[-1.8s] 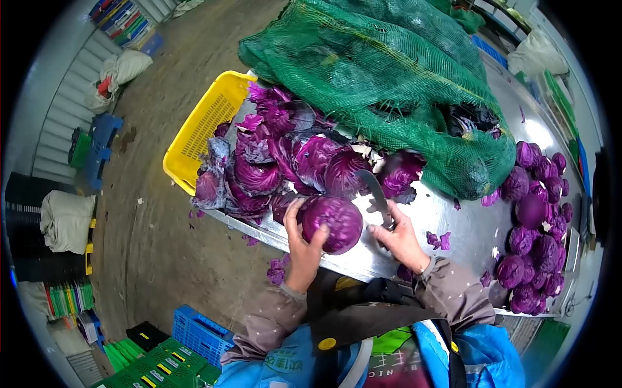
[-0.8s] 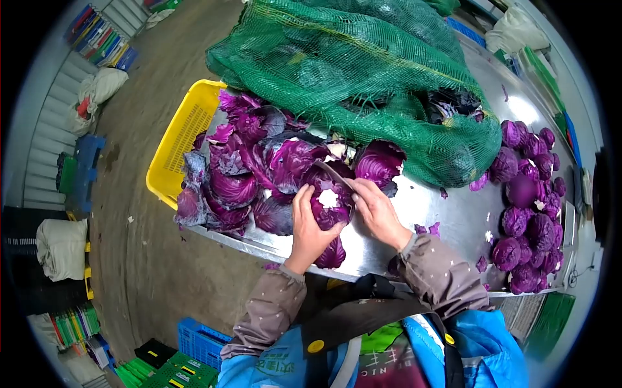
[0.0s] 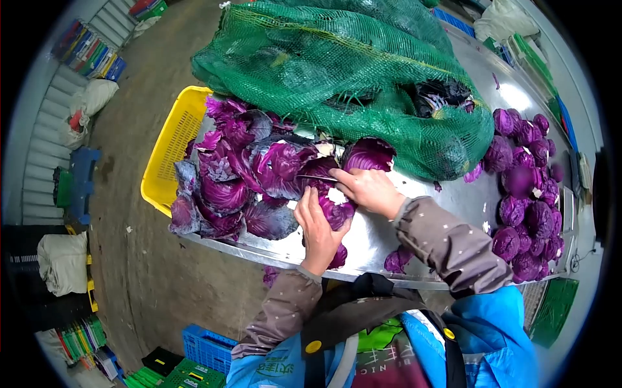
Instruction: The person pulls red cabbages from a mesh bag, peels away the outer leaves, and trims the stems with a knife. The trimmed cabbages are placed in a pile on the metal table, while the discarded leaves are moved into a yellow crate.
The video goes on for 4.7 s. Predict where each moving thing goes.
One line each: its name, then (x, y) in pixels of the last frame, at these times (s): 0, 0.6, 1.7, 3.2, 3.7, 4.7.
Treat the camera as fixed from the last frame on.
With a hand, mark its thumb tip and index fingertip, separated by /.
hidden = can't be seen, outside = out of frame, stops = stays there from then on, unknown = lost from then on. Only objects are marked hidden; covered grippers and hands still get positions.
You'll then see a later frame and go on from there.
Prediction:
curved knife: (323, 178) (347, 176) (333, 187) (316, 194) (351, 184) (314, 176)
red cabbage: (332, 207) (329, 214) (303, 217) (284, 228) (298, 217) (302, 211)
left hand: (348, 220)/(315, 190) (343, 223)/(307, 199) (311, 241)/(298, 192) (268, 235)/(274, 217) (318, 232)/(279, 199) (322, 224)/(282, 193)
right hand: (341, 187)/(335, 172) (343, 204)/(356, 172) (333, 213)/(342, 190) (306, 237)/(305, 197) (340, 214)/(337, 202) (329, 188)/(332, 179)

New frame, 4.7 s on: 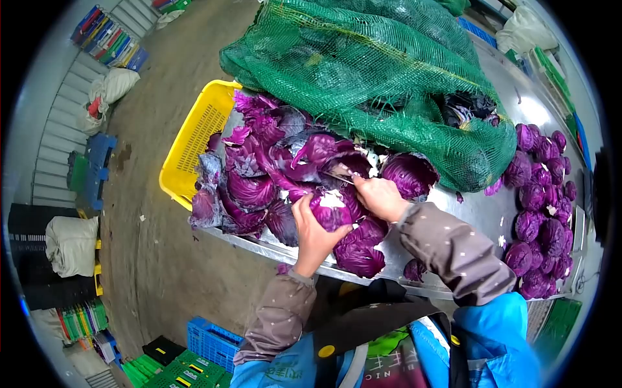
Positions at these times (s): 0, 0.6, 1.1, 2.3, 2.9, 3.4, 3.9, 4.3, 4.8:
curved knife: (342, 178) (331, 192) (326, 179) (334, 171) (432, 148) (409, 203) (559, 207) (563, 172) (564, 132)
red cabbage: (330, 212) (332, 219) (325, 228) (324, 244) (294, 219) (376, 218) (543, 197) (575, 188) hidden
left hand: (349, 227)/(311, 193) (351, 236)/(314, 201) (344, 246)/(305, 212) (314, 272)/(307, 214) (253, 241)/(294, 203) (364, 239)/(348, 189) (469, 227)/(456, 196) (442, 219)/(437, 200) (457, 121)/(455, 116)
right hand: (357, 192)/(360, 183) (349, 208)/(341, 193) (340, 187)/(343, 177) (330, 203)/(334, 184) (408, 171)/(404, 171) (399, 237)/(392, 196) (551, 207)/(550, 197) (572, 184)/(580, 189) (555, 150)/(554, 144)

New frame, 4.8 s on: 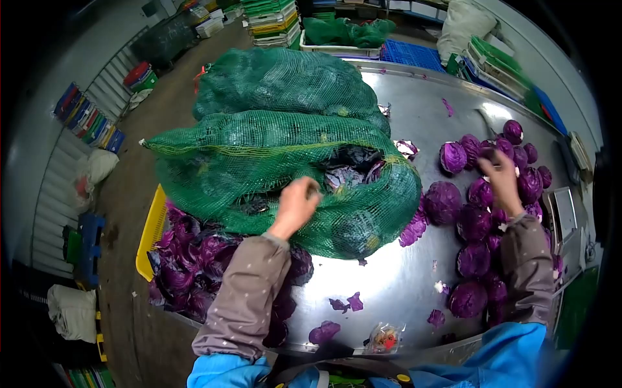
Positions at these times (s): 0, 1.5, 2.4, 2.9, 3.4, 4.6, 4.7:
curved knife: (490, 131) hidden (255, 298) (256, 270) (248, 269) (229, 271) (225, 287)
large red cabbage: hidden (293, 315) (233, 300) (236, 290) (221, 310) (223, 305) (217, 308)
left hand: (316, 195)/(315, 188) (302, 340)/(278, 300) (236, 312)/(214, 285) (239, 293)/(218, 275) (221, 329)/(203, 300) (213, 315)/(200, 300) (224, 316)/(199, 301)
right hand: (481, 162)/(480, 154) (308, 340)/(306, 303) (265, 310)/(257, 300) (270, 282)/(266, 279) (256, 283)/(265, 275) (233, 286)/(235, 279) (231, 301)/(232, 293)

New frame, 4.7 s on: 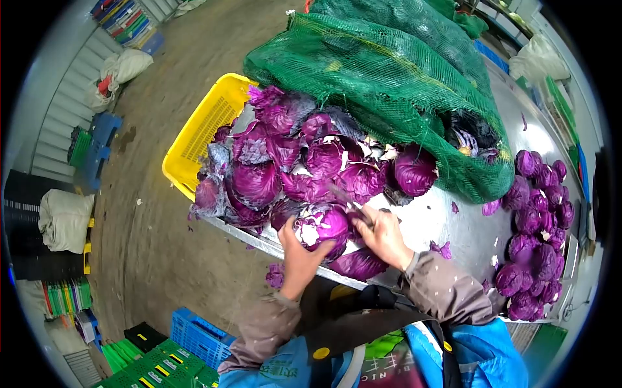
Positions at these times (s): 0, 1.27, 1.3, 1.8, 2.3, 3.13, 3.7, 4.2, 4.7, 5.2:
curved knife: (352, 204) (383, 198) (384, 199) (349, 179) (395, 191) (352, 176) (333, 184) (339, 202) (323, 205) (326, 196)
large red cabbage: (322, 230) (340, 224) (341, 224) (345, 224) (343, 224) (350, 225) (336, 234) (319, 229) (320, 228) (324, 237)
left hand: (330, 241)/(293, 217) (350, 241)/(318, 207) (350, 241)/(319, 206) (351, 242)/(329, 201) (354, 236)/(324, 202) (356, 244)/(340, 203) (333, 254)/(336, 214) (319, 248)/(319, 206) (323, 242)/(300, 203) (332, 257)/(306, 211)
right hand: (356, 223)/(358, 213) (379, 217)/(385, 197) (382, 213)/(389, 193) (360, 193)/(358, 177) (390, 210)/(394, 200) (353, 202)/(360, 178) (337, 206)/(343, 189) (347, 224)/(346, 218) (331, 233)/(344, 213) (333, 226)/(338, 201)

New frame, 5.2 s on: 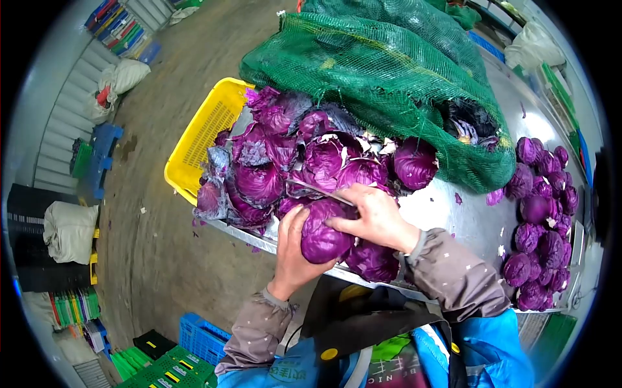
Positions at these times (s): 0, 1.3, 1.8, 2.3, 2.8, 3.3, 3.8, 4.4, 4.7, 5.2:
curved knife: (326, 192) (401, 151) (372, 194) (403, 183) (458, 224) (561, 271) hidden hidden hidden (458, 121)
large red cabbage: (326, 233) (311, 235) (325, 216) (341, 215) (420, 219) (558, 255) (573, 266) hidden hidden hidden
pile of loose cabbage leaves: (283, 161) (283, 161) (283, 161) (283, 161) (283, 161) (283, 161) (283, 161) (252, 149) (257, 144) (257, 144)
left hand: (335, 254)/(305, 208) (299, 240)/(300, 215) (311, 220)/(352, 212) (304, 211)/(339, 192) (425, 244)/(426, 211) (489, 258)/(480, 242) (438, 265)/(448, 238) (300, 171)/(299, 156) (399, 92)/(400, 84) (450, 121)/(451, 132)
right hand: (334, 222)/(338, 197) (389, 195)/(401, 153) (361, 242)/(364, 186) (382, 220)/(386, 189) (437, 254)/(450, 201) (564, 277)/(556, 257) (574, 278)/(575, 282) (563, 220)/(567, 208) (508, 162)/(508, 143) (454, 153)/(473, 129)

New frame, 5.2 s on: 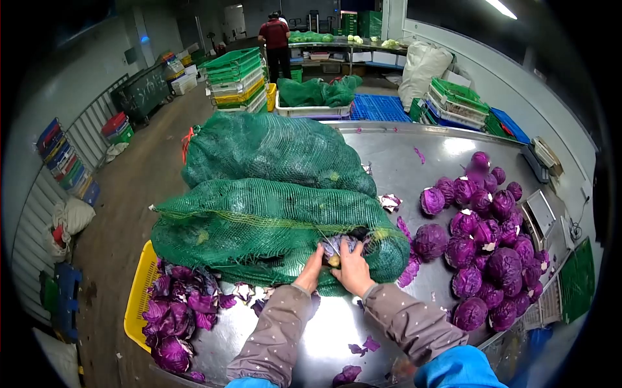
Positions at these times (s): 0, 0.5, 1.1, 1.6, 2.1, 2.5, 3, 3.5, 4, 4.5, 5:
curved knife: (327, 241) (308, 278) (280, 330) (284, 349) (279, 324) (282, 327) (283, 333) (280, 339) (239, 344) (254, 315) (257, 340)
small red cabbage: (339, 249) (329, 240) (254, 356) (257, 347) (255, 352) (246, 358) (240, 364) (251, 356) (251, 351) (259, 355) (267, 350)
left hand: (321, 243)/(332, 246) (310, 258)/(316, 246) (278, 375)/(238, 349) (271, 355)/(240, 333) (272, 366)/(239, 342) (260, 362)/(233, 348) (240, 365)/(221, 358) (266, 365)/(240, 344) (267, 359)/(235, 338) (275, 364)/(242, 346) (282, 354)/(246, 337)
right hand: (334, 271)/(345, 239) (327, 278)/(331, 243) (272, 355)/(273, 342) (295, 353)/(293, 350) (296, 338)/(296, 330) (287, 338)/(292, 331) (286, 345)/(292, 338) (293, 348)/(292, 346) (260, 349)/(249, 339) (268, 324)/(269, 318) (280, 356)/(265, 341)

